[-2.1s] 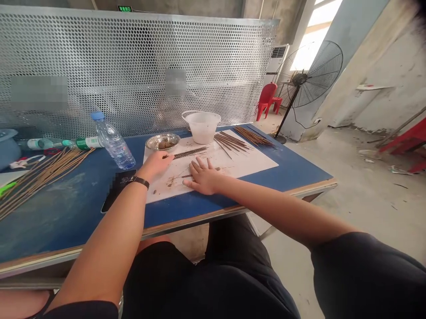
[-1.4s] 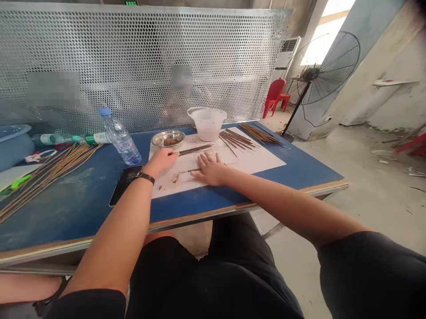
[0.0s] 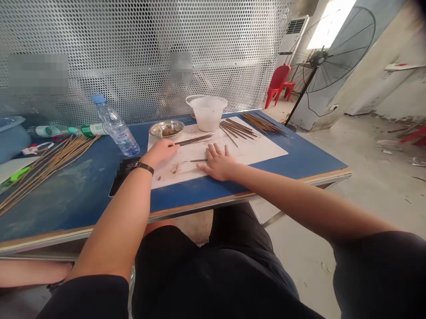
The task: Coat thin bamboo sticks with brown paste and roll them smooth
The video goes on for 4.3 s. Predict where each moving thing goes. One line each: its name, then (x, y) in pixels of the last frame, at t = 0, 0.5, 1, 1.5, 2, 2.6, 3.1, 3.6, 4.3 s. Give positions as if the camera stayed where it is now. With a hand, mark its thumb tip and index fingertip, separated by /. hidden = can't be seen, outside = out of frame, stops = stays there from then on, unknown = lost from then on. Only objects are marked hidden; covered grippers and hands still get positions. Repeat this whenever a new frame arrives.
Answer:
right hand: (196, 163)/(206, 149) (201, 181)/(208, 161) (197, 159)/(206, 146) (203, 166)/(211, 150) (209, 187)/(215, 163) (198, 163)/(209, 148) (200, 162)/(211, 147) (211, 183)/(216, 163) (210, 180)/(218, 159)

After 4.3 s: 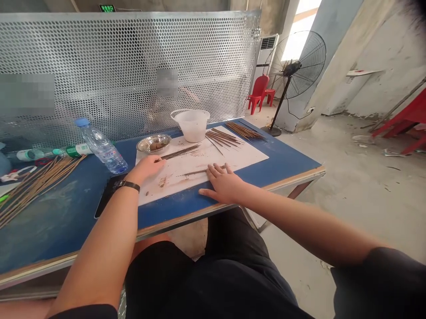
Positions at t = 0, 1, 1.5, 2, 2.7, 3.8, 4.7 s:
paste-coated bamboo stick: (205, 171) (205, 164) (207, 168) (209, 171) (210, 170) (208, 163) (186, 178)
right hand: (198, 191)/(205, 170) (193, 166)/(201, 154) (198, 177)/(205, 161) (202, 185)/(208, 165) (206, 184)/(211, 164) (233, 157)/(230, 160) (174, 198)/(187, 174)

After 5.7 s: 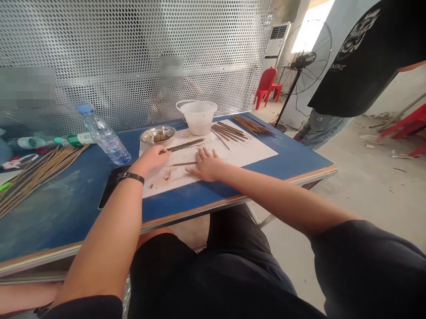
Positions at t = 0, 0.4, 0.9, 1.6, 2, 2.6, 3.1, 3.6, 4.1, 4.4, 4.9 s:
paste-coated bamboo stick: (194, 163) (196, 170) (197, 162) (197, 162) (199, 167) (199, 169) (202, 164) (203, 170) (205, 166) (205, 166) (207, 170)
left hand: (171, 154)/(167, 158) (171, 154)/(167, 157) (171, 154)/(167, 157) (172, 157)/(167, 159) (171, 156)/(167, 159) (178, 154)/(176, 157) (221, 169)/(214, 153) (238, 181)/(219, 161) (240, 176)/(221, 155) (243, 170)/(221, 153) (252, 186)/(228, 161)
right hand: (185, 168)/(196, 153) (191, 187)/(200, 165) (190, 166)/(200, 151) (192, 166)/(202, 151) (195, 182)/(205, 160) (202, 190)/(206, 165) (216, 122)/(211, 139) (228, 115)/(225, 134) (226, 115)/(224, 133) (225, 118)/(226, 135) (223, 124)/(230, 135)

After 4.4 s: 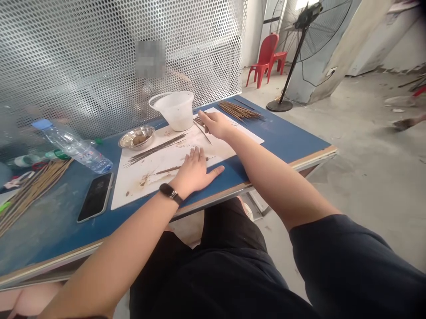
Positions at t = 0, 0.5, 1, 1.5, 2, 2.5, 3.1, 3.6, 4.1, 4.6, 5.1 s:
paste-coated bamboo stick: (182, 167) (182, 172) (185, 163) (189, 165) (187, 166) (164, 166) (162, 171) (163, 168) (163, 175) (164, 166) (165, 168)
left hand: (222, 167)/(201, 150) (230, 184)/(208, 158) (230, 161)/(209, 143) (179, 164)/(177, 157) (154, 174)/(153, 177) (130, 173)/(128, 178) (189, 181)/(174, 162) (192, 169)/(174, 154) (197, 191)/(178, 168) (197, 169)/(179, 152) (201, 172)/(183, 154)
right hand: (197, 111)/(203, 129) (197, 117)/(207, 129) (199, 121)/(207, 129) (198, 123)/(206, 130) (219, 165)/(221, 158) (198, 160)/(200, 159) (195, 151)/(199, 149) stops

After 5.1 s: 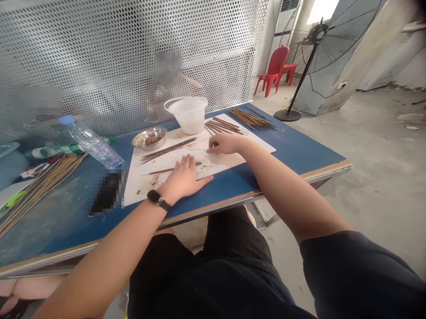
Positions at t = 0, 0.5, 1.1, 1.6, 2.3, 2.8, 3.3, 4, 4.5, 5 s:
paste-coated bamboo stick: (175, 169) (174, 176) (176, 171) (177, 172) (176, 173) (179, 168) (179, 170) (178, 171) (180, 174) (184, 168)
left hand: (211, 176)/(193, 156) (217, 197)/(196, 168) (219, 181)/(201, 160) (153, 141)/(158, 139) (146, 147)/(148, 152) (144, 148)/(146, 152) (144, 148)/(145, 151) (142, 149)/(144, 154) (189, 193)/(179, 172) (191, 179)/(181, 162)
right hand: (208, 152)/(212, 152) (208, 152)/(212, 152) (208, 152)/(212, 152) (215, 151)/(218, 148) (159, 200)/(173, 173) (164, 179)/(179, 159) (169, 180)/(184, 161) (176, 183)/(188, 162) (180, 197)/(189, 170) (178, 175)/(189, 160)

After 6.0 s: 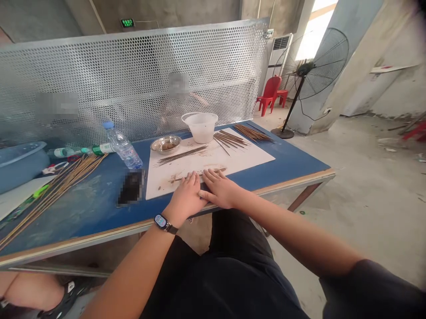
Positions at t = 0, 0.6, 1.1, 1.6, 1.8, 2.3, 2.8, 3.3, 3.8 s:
left hand: (206, 194)/(199, 175) (210, 195)/(198, 175) (204, 179)/(195, 167) (206, 176)/(194, 165) (207, 180)/(196, 170) (206, 176)/(192, 164) (210, 189)/(195, 173) (211, 196)/(197, 176) (207, 184)/(193, 169)
right hand: (197, 194)/(201, 174) (200, 192)/(207, 174) (200, 177)/(206, 165) (201, 172)/(207, 162) (207, 177)/(210, 166) (204, 170)/(210, 160) (202, 182)/(206, 168) (209, 187)/(210, 172) (208, 175)/(209, 164)

